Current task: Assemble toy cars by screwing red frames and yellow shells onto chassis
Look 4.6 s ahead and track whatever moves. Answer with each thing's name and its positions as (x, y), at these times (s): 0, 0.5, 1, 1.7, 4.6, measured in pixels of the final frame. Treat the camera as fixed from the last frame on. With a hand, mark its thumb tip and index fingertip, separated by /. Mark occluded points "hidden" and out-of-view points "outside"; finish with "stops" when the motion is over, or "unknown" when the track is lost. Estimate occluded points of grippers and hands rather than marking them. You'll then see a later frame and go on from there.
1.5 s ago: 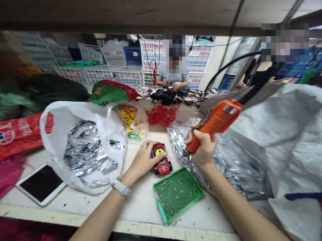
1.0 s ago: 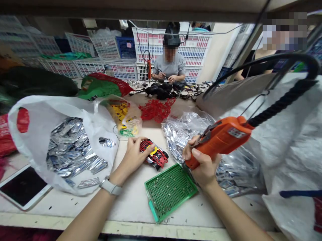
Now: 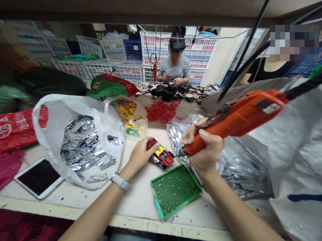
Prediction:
orange electric screwdriver: (232, 122) (189, 117) (183, 117) (206, 116) (241, 116)
left hand: (158, 144)/(155, 140) (158, 144)/(155, 141) (158, 144)/(156, 141) (159, 145)/(156, 142) (135, 129)/(134, 128)
right hand: (198, 132)/(197, 127) (170, 126)/(169, 122) (167, 127)/(165, 126) (185, 124)/(185, 123) (310, 181)/(314, 177)

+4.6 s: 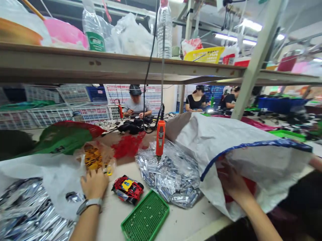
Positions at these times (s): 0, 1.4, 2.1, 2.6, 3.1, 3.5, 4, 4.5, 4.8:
left hand: (102, 173)/(101, 172) (101, 172)/(101, 172) (101, 172)/(100, 173) (102, 171)/(100, 174) (102, 173)/(101, 171) (101, 170)/(101, 166) (119, 163)/(125, 158) (99, 167)/(101, 159) (100, 173)/(97, 168)
right hand: (220, 166)/(222, 162) (171, 166)/(172, 162) (257, 184)/(240, 173) unknown

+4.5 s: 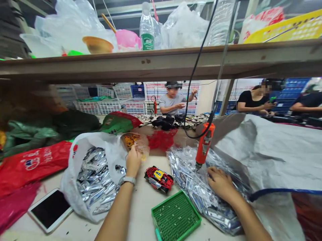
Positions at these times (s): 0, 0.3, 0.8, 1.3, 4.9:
left hand: (137, 152)/(138, 146) (136, 157)/(135, 152) (141, 156)/(137, 155) (138, 158)/(137, 154) (219, 224)/(225, 206)

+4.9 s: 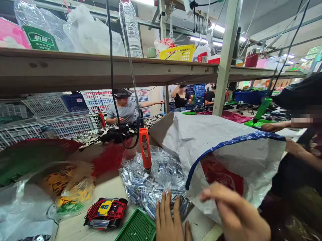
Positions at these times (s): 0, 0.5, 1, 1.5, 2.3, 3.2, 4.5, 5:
red toy car with yellow roof: (106, 213) (106, 213) (114, 211) (105, 212) (116, 217) stops
orange-yellow car shell: hidden hidden hidden (137, 190) (109, 201) (106, 200) (109, 196) (108, 196)
left hand: (177, 217)/(177, 197) (118, 208)/(110, 195) (111, 202)/(91, 198) (109, 208)/(86, 185) (119, 212)/(97, 184) (109, 208)/(105, 190) (103, 203)/(105, 190) unknown
right hand: (219, 182)/(206, 179) (212, 167)/(206, 167) unknown

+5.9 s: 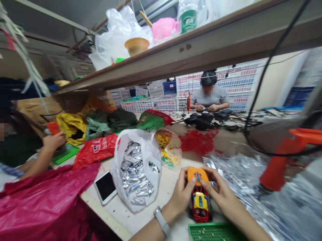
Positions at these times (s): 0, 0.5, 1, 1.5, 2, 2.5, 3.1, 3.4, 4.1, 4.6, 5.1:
red toy car with yellow roof: (200, 199) (202, 200) (201, 202) (193, 195) (193, 196) (196, 199) stops
orange electric screwdriver: (284, 162) (284, 162) (284, 162) (284, 162) (290, 165) outside outside (315, 224) (252, 165) (247, 165) (260, 166)
orange-yellow car shell: (197, 177) (199, 178) (196, 180) (185, 173) (187, 175) (190, 178) stops
left hand: (195, 178)/(193, 171) (196, 180)/(191, 170) (201, 181)/(191, 170) (186, 172)/(179, 166) (187, 174)/(179, 167) (191, 178)/(185, 170) (191, 176)/(183, 170) (191, 174)/(184, 170) (191, 173)/(186, 170) (190, 173)/(186, 171) (189, 176)/(186, 165)
right hand: (201, 179)/(198, 171) (202, 181)/(200, 170) (200, 181)/(197, 172) (320, 190)/outside (275, 177)/(278, 170) (276, 224)/(277, 214) (261, 223)/(264, 213) (263, 218)/(264, 208) (218, 163)/(221, 158) (214, 163)/(216, 157) (225, 164)/(228, 160)

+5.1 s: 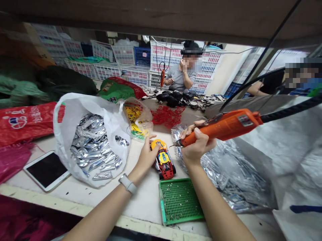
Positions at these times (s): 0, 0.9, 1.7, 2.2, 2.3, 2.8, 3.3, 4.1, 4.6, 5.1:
orange electric screwdriver: (220, 128) (224, 127) (222, 127) (221, 127) (224, 126) (222, 126) (221, 125) (234, 129) (216, 131) (208, 133)
left hand: (159, 145)/(156, 137) (155, 146)/(158, 145) (166, 150)/(168, 150) (165, 148)/(168, 146) (164, 148)/(162, 140) (167, 157)/(159, 141) (168, 161)/(161, 142) (167, 147)/(161, 140) stops
right hand: (195, 129)/(197, 126) (198, 128)/(199, 125) (197, 129)/(198, 124) (196, 129)/(196, 125) (197, 128)/(198, 124) (197, 127)/(198, 123) (197, 127)/(199, 124) (202, 129)/(204, 125) (191, 130)/(191, 127) (183, 132)/(187, 129)

